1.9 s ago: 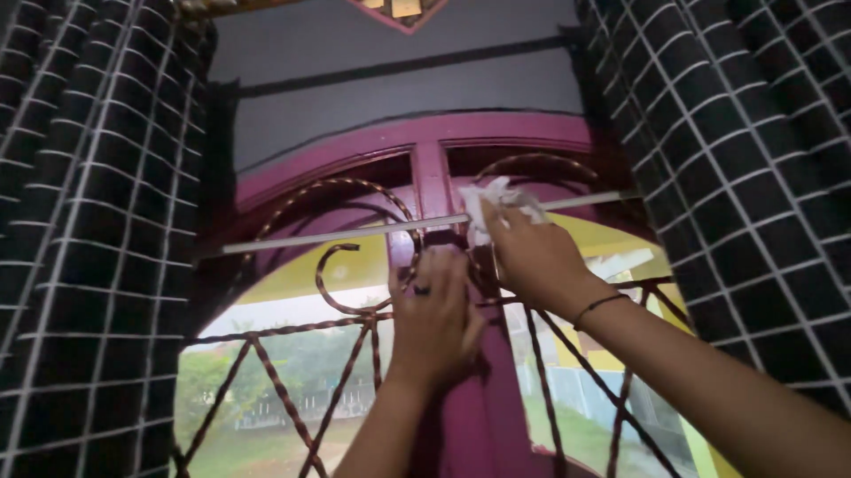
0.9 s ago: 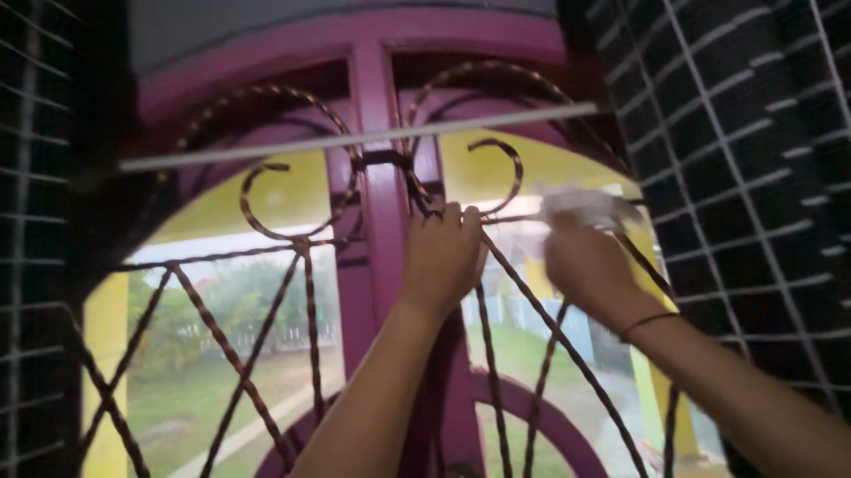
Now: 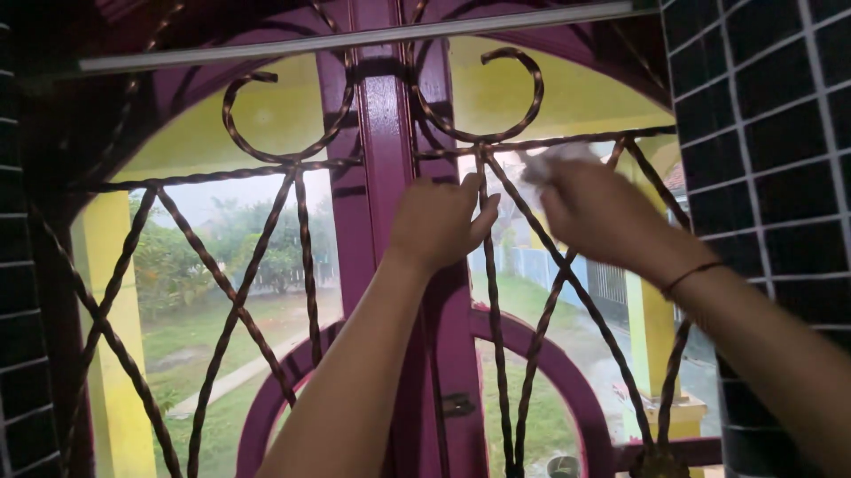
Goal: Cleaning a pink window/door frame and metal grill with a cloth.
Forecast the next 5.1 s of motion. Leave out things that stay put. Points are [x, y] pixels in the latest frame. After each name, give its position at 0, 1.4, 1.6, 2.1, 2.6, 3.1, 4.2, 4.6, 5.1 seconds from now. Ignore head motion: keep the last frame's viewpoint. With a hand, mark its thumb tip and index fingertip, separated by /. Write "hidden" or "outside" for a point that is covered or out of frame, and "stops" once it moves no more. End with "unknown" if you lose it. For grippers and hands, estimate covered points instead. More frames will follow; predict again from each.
white cloth: [558, 162] [499, 174] [511, 177] [484, 90] [456, 111] [472, 278] [508, 307] [515, 279] [548, 286]
left hand: [494, 200]/[472, 195] [484, 233]/[467, 239] [479, 243]/[465, 247] [483, 237]/[465, 246] [467, 258]/[453, 259] [441, 282]/[435, 257] [490, 355]/[504, 378] stops
right hand: [553, 192]/[554, 197] [513, 219]/[492, 161] [510, 243]/[502, 224] [488, 128]/[488, 127] [481, 180]/[476, 172] [485, 330]/[468, 313] [525, 329]/[527, 313] [540, 341]/[530, 320] [567, 315]/[555, 294]

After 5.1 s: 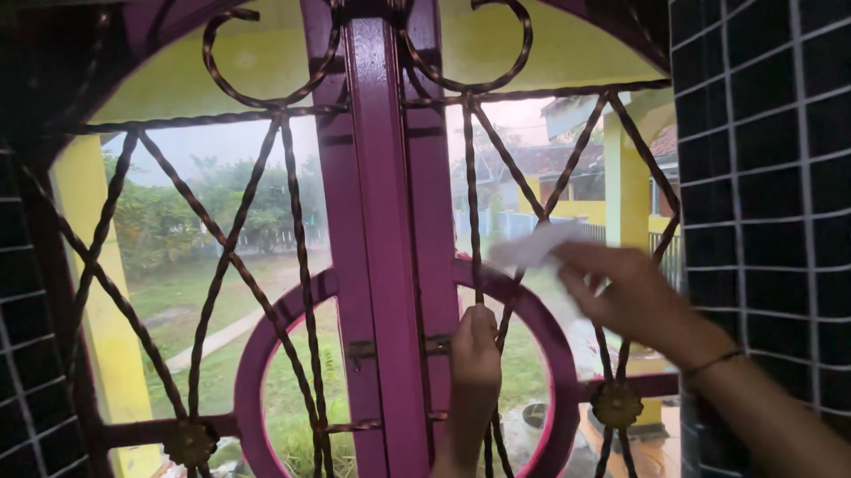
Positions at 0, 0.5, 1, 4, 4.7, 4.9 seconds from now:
white cloth: [539, 247] [597, 231] [627, 244] [536, 389] [505, 418] [528, 468]
left hand: [480, 315]/[494, 333] [494, 314]/[507, 336] [497, 346]/[512, 377] unknown
right hand: [556, 275]/[545, 255] [596, 256]/[629, 275] [601, 310]/[623, 315] [542, 415]/[519, 415] [513, 473]/[521, 474] outside

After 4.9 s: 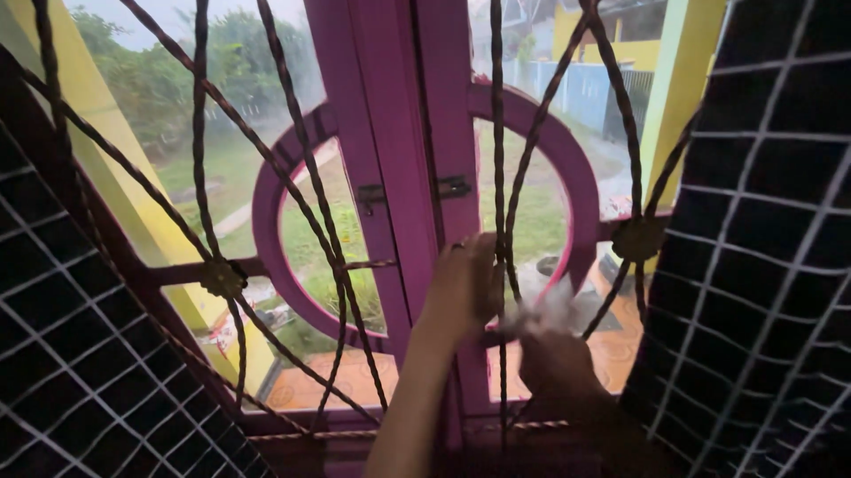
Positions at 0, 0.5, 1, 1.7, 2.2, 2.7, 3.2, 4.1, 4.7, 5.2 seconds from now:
white cloth: [545, 311] [553, 332] [543, 348] [457, 324] [466, 309] [465, 381] [499, 424] [542, 376] [554, 420] [512, 413]
left hand: [495, 267]/[496, 245] [487, 282]/[495, 258] [490, 288]/[495, 260] [475, 326]/[485, 318] [484, 321]/[484, 295] [487, 382]/[492, 366] [503, 430]/[491, 412] [502, 449]/[504, 446] outside/[498, 476] outside
right hand: [534, 347]/[529, 332] [534, 354]/[542, 353] [532, 394]/[528, 346] [543, 357]/[543, 318] [560, 367]/[559, 340] [561, 398]/[554, 372] [523, 420]/[508, 422] [541, 388]/[535, 354] [558, 418]/[566, 432] [508, 429]/[509, 421]

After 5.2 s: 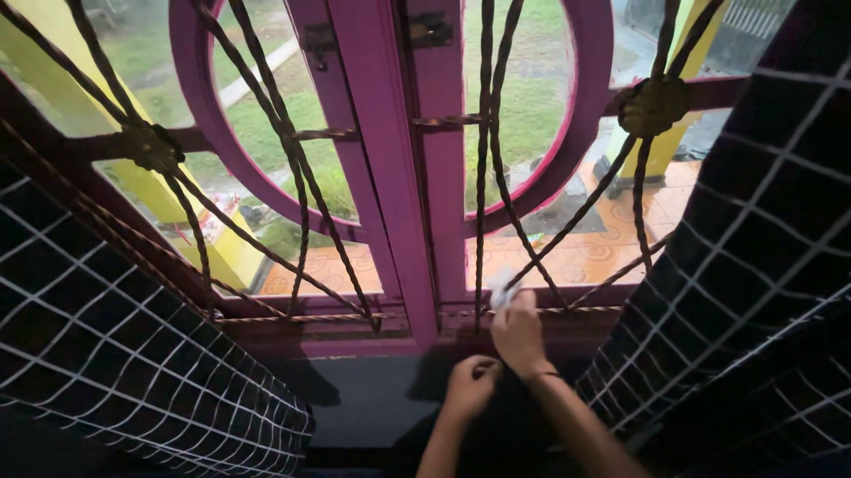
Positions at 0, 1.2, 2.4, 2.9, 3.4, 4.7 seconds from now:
white cloth: [504, 288] [495, 303] [496, 297] [488, 336] [477, 298] [481, 329]
left hand: [496, 365]/[497, 363] [493, 367]/[493, 364] [491, 350]/[492, 345] [481, 359]/[484, 355] [464, 345]/[464, 339] [470, 357]/[477, 358]
right hand: [500, 303]/[501, 295] [494, 296]/[494, 301] [498, 305]/[499, 303] [490, 351]/[488, 342] [485, 319]/[473, 292] [494, 330]/[488, 331]

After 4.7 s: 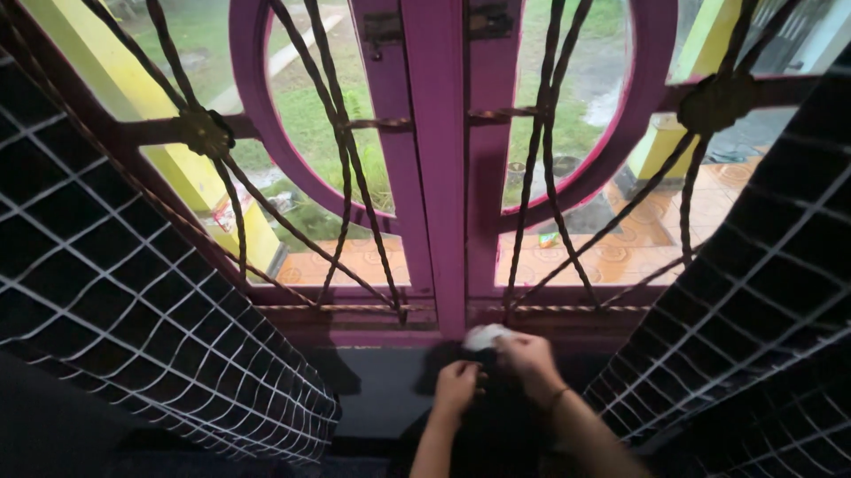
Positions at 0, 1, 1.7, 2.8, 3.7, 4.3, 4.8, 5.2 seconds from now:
white cloth: [487, 337] [521, 304] [507, 300] [493, 174] [494, 231] [578, 348] [566, 311] [560, 299]
left hand: [475, 366]/[481, 367] [492, 379]/[497, 380] [509, 307]/[500, 297] [467, 180]/[469, 156] [500, 236]/[490, 251] [539, 381]/[517, 357] [526, 345]/[506, 294] [522, 342]/[502, 293]
right hand: [499, 339]/[493, 339] [530, 315]/[529, 313] [549, 320]/[551, 301] unknown

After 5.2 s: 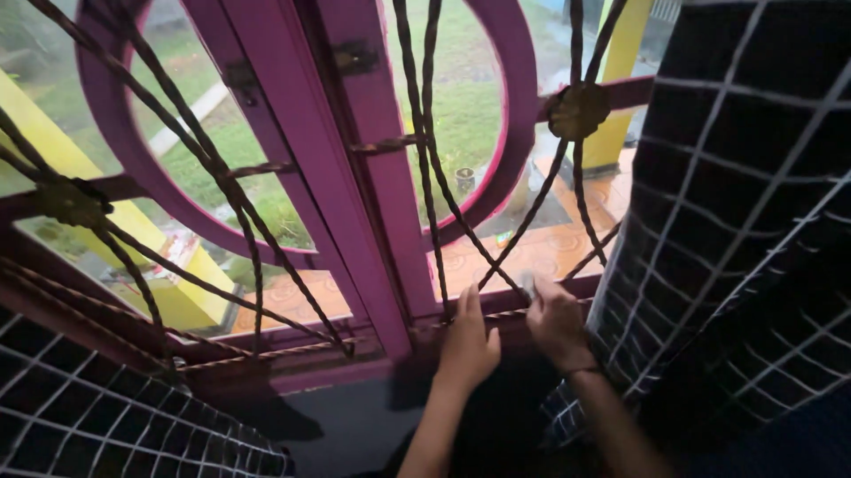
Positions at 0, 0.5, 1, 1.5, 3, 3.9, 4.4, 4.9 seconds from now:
white cloth: [529, 284] [541, 278] [534, 296] [502, 284] [475, 332] [565, 341] [496, 324] [631, 345]
left hand: [496, 330]/[472, 284] [491, 354]/[475, 328] [507, 365]/[497, 346] [499, 381]/[493, 366] [489, 386]/[488, 378] [487, 382]/[485, 374] [489, 357]/[478, 316] [558, 366]/[529, 305]
right hand: [535, 297]/[526, 278] [540, 294]/[532, 274] [540, 297]/[526, 297] [503, 294]/[491, 295] [486, 348]/[483, 325] [568, 343]/[561, 334] [498, 334]/[491, 322] [647, 339]/[628, 337]

